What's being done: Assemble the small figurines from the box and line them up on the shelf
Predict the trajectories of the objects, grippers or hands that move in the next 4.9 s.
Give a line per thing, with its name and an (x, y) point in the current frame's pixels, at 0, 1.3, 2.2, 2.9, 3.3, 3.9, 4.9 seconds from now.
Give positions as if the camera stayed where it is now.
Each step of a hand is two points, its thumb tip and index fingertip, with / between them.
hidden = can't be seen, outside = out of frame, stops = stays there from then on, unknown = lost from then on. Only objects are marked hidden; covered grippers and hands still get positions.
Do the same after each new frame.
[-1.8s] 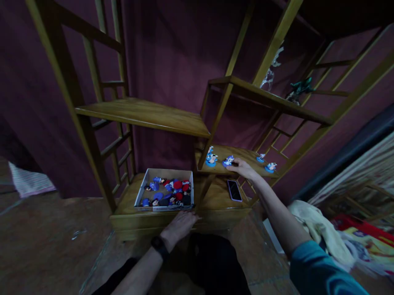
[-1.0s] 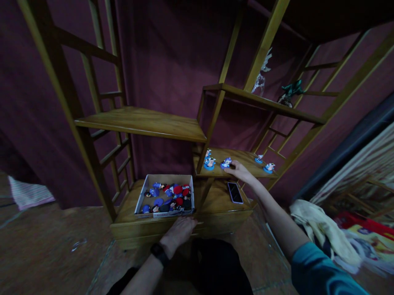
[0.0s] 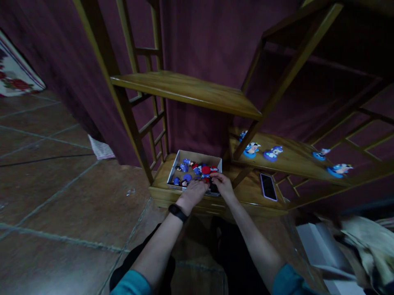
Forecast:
round purple base: (187, 178) (187, 178) (195, 171) (195, 171) (195, 171) (195, 169) (171, 158)
left hand: (204, 189)/(208, 188) (196, 184)/(197, 182) (194, 169)/(194, 171) (193, 173)/(193, 167) (197, 173)/(196, 169) (198, 171)/(197, 167) (174, 158)/(174, 155)
right hand: (214, 179)/(210, 176) (199, 181)/(195, 180) (199, 175)/(195, 171) (199, 173)/(198, 169) (198, 172)/(198, 171) (198, 171)/(198, 172) (208, 167)/(207, 166)

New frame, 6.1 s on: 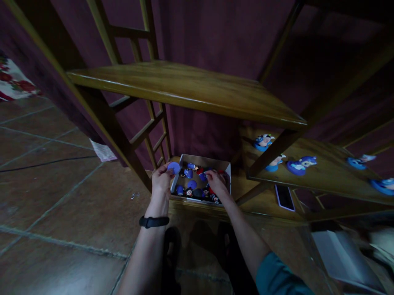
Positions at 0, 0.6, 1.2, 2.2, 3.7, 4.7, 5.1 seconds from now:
round purple base: (174, 168) (177, 167) (182, 168) (195, 170) (197, 171) stops
left hand: (174, 169)/(173, 164) (177, 170)/(177, 164) (182, 170)/(182, 166) (200, 173)/(199, 168) (200, 174)/(199, 171) (199, 173)/(198, 171) (197, 175)/(196, 172)
right hand: (210, 176)/(204, 174) (200, 186)/(195, 185) (202, 172)/(199, 169) (205, 172)/(206, 166) (207, 174)/(207, 167) (206, 175)/(206, 169) (204, 176)/(202, 170)

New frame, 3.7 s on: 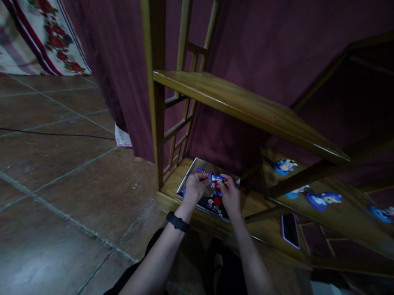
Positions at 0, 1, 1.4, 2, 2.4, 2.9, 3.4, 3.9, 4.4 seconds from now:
round purple base: (211, 177) (211, 178) (210, 179) (211, 181) (211, 180) (208, 182) (215, 185) (211, 179) (216, 177)

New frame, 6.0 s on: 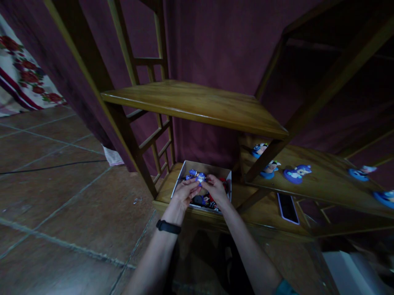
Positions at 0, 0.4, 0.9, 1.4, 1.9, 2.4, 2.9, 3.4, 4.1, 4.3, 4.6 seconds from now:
left hand: (200, 183)/(199, 180) (199, 186)/(197, 182) (199, 183)/(198, 179) (200, 184)/(198, 180) (199, 182)/(198, 174) (200, 182)/(201, 177) (203, 183)/(203, 179) (203, 184)/(204, 180) (196, 175)/(195, 175) (200, 178)/(199, 175) (201, 180)/(199, 177)

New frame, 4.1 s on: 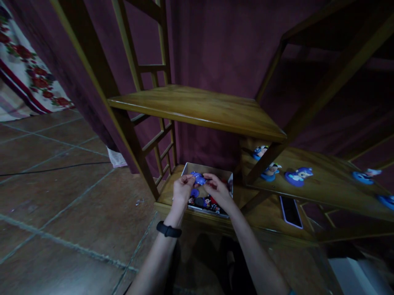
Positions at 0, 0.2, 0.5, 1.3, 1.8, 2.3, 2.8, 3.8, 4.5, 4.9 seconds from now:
round purple base: (199, 180) (200, 178) (200, 179) (199, 182) (203, 184) (204, 184) (203, 184) (207, 186) (207, 184) (203, 180)
small purple and white figure: (203, 180) (205, 179) (205, 180) (203, 179) (205, 177) (204, 179) (203, 180) (209, 181) stops
left hand: (197, 177)/(196, 177) (202, 180)/(200, 177) (202, 182)/(201, 179) (200, 182)/(198, 179) (204, 184)/(203, 181) (206, 185)/(204, 182) (206, 186)/(204, 184) (204, 186)/(204, 182) (205, 186)/(204, 179) (202, 187)/(201, 174)
right hand: (205, 186)/(204, 175) (204, 183)/(203, 175) (205, 184)/(203, 177) (210, 180)/(207, 174) (206, 183)/(204, 181) (205, 184)/(204, 182) (205, 185)/(205, 184) (210, 184)/(208, 174) (213, 181)/(213, 176) (211, 185)/(210, 177)

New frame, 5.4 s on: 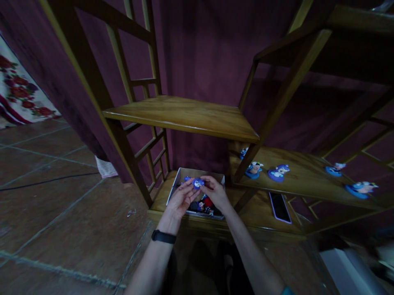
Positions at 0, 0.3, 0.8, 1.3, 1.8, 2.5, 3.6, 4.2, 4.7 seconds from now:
round purple base: (196, 184) (198, 186) (200, 187) (201, 187) (202, 186) (201, 183) (195, 188) (201, 196) (225, 214)
small purple and white figure: (200, 183) (201, 181) (201, 180) (201, 181) (202, 180) (205, 181) (195, 182) (203, 189) (229, 205)
left hand: (194, 188)/(194, 179) (195, 187)/(196, 182) (196, 187)/(197, 185) (198, 189)/(198, 183) (199, 190)/(196, 184) (203, 192)/(199, 182) (192, 184)/(191, 182) (199, 191)/(198, 188) (204, 197)/(205, 192)
right hand: (202, 188)/(200, 179) (204, 185)/(203, 178) (203, 185)/(203, 179) (205, 184)/(203, 180) (205, 183)/(202, 181) (200, 186)/(203, 179) (201, 186)/(200, 178) (205, 191)/(202, 182) (232, 208)/(227, 195)

